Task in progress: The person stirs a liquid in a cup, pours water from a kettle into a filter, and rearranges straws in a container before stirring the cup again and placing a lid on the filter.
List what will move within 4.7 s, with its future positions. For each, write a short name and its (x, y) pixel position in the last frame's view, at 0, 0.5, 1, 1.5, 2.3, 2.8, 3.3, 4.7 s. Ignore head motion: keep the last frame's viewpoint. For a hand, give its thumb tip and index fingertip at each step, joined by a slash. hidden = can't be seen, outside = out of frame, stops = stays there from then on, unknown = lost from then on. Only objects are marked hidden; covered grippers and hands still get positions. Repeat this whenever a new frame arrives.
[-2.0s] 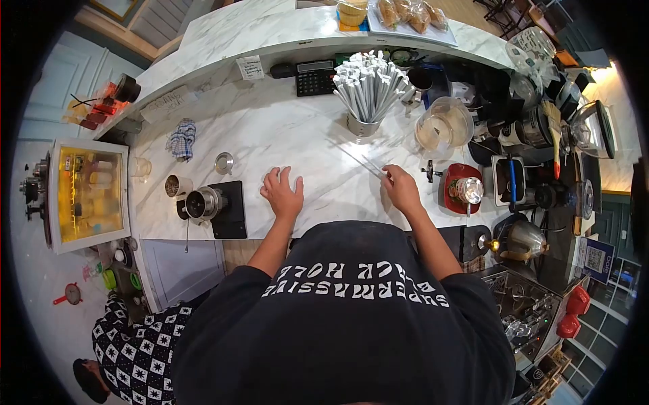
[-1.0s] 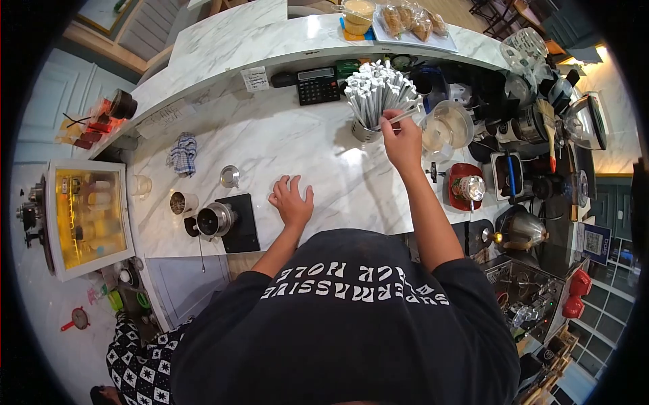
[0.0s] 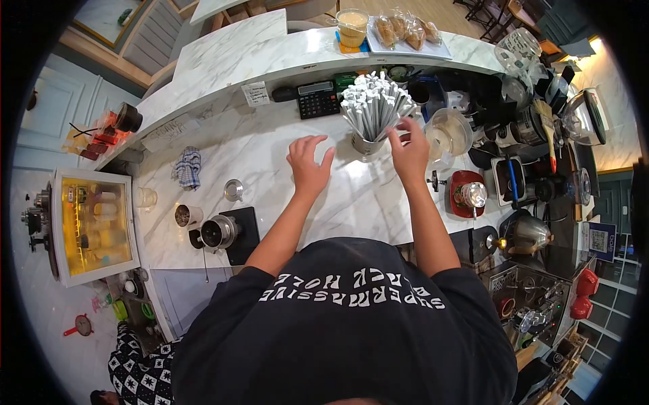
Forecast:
metal holder full of wrapped straws: (369, 132) (369, 132) (369, 132) (423, 123) (489, 52) (477, 39) stops
left hand: (332, 151)/(325, 139) (357, 127)/(348, 120) (324, 190)/(315, 179) (333, 208)/(323, 194) (359, 190)/(347, 174) (359, 187)/(347, 173) (358, 192)/(349, 178) (278, 269)/(275, 257)
right hand: (386, 129)/(399, 119) (389, 122)/(398, 115) (370, 151)/(378, 143) (424, 146)/(435, 143) (495, 57)/(502, 59) (484, 44)/(490, 39) (472, 109)/(478, 99) (333, 237)/(340, 220)

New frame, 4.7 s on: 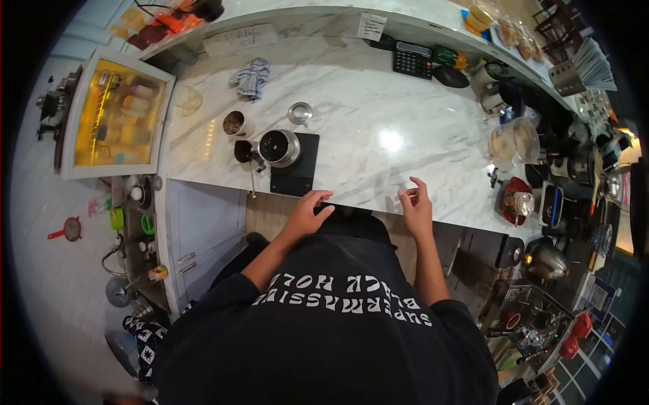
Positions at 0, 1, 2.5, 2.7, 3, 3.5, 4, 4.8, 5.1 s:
long metal bar spoon: (251, 175) (251, 175) (264, 170) (263, 165) (258, 168) (264, 168) (263, 170) (247, 174) (225, 173)
left hand: (331, 208)/(330, 195) (237, 171)/(235, 159) (256, 171)/(244, 146) stops
right hand: (400, 192)/(409, 178) (257, 189)/(258, 170) (275, 200)/(278, 194) (272, 195)/(277, 190) (266, 197)/(272, 192) (275, 197)/(277, 192) (275, 196)/(277, 190) (270, 219)/(269, 204) (242, 186)/(239, 185)

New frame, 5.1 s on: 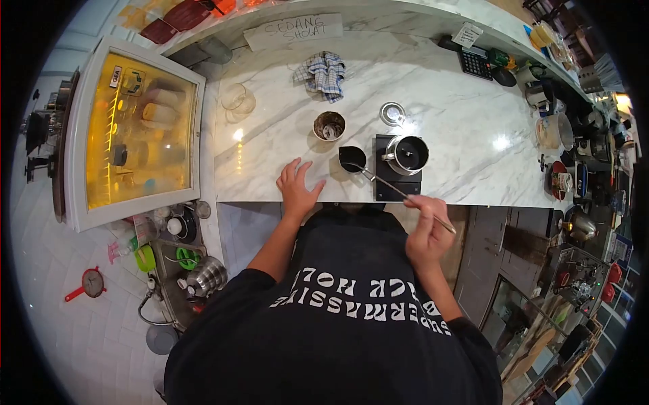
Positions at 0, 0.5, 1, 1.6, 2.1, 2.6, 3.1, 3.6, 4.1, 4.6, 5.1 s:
long metal bar spoon: (396, 190) (377, 188) (386, 193) stops
paper cup with coffee grounds: (329, 128) (328, 128) (330, 128) (297, 179) (301, 239) (277, 280) (241, 333) (225, 333) stops
steel gooseneck kettle: (207, 276) (207, 276) (207, 276) (207, 276) (207, 276) (207, 276) (207, 276) (207, 276) (208, 278) (224, 281) (296, 274)
left hand: (322, 182)/(310, 163) (328, 149)/(312, 122) (338, 142)/(322, 115) (310, 187)/(288, 166) (316, 240)/(290, 229) (292, 276)/(266, 273) (251, 326)/(235, 331) (232, 326)/(221, 332) (239, 332)/(225, 340) (257, 339)/(244, 339) (270, 304)/(261, 296)
right hand: (424, 203)/(413, 203) (384, 193)/(384, 186) (377, 197)/(384, 186) (376, 210)/(376, 202) (370, 221)/(368, 215) (333, 231)/(331, 226) (251, 283)/(251, 277) (217, 303)/(220, 293) (212, 297)/(220, 300) (231, 293)/(241, 298) (320, 296)/(330, 304)

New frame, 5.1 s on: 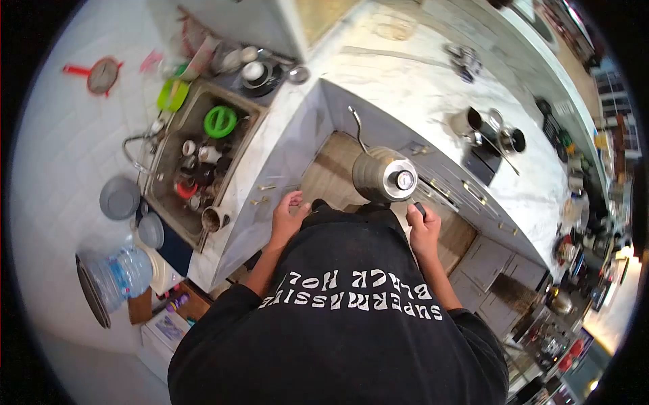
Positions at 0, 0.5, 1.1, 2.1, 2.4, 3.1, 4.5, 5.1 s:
steel gooseneck kettle: (384, 176) (469, 228) (506, 221) (515, 202) stops
left hand: (307, 206)/(299, 193) (401, 166)/(399, 154) (434, 119)/(433, 104) (440, 120)/(441, 103) stops
right hand: (408, 206)/(410, 221) (472, 257)/(466, 270) (505, 254)/(497, 266) (516, 236)/(510, 249) stops

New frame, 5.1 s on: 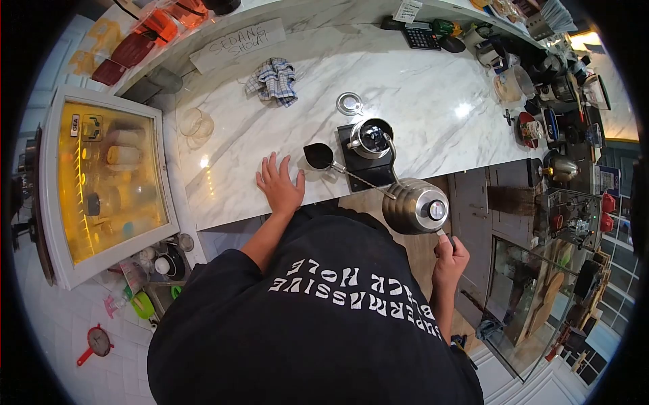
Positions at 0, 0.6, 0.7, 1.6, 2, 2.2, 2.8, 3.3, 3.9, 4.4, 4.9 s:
long metal bar spoon: (363, 181) (363, 181) (363, 181) (363, 181) (363, 181) (363, 181) (361, 180) (375, 186) (415, 171) (416, 164) (420, 165)
steel gooseneck kettle: (415, 207) (427, 193) (432, 187) (427, 131) (424, 131) stops
left hand: (300, 173)/(287, 157) (300, 172)/(287, 156) (300, 174)/(287, 157) (303, 173)/(286, 157) (305, 173)/(287, 158) (305, 173)/(287, 157) (314, 178)/(296, 155) (318, 180)/(301, 156) (325, 173)/(298, 154) stops
right hand: (443, 235)/(441, 252) (454, 217)/(451, 234) (459, 208)/(455, 225) (446, 141)/(447, 159) (442, 144)/(443, 161) (442, 145)/(443, 154) (369, 197)/(367, 165) (405, 197)/(394, 194) (447, 191)/(433, 186) (446, 184)/(431, 179) (448, 185)/(433, 181)

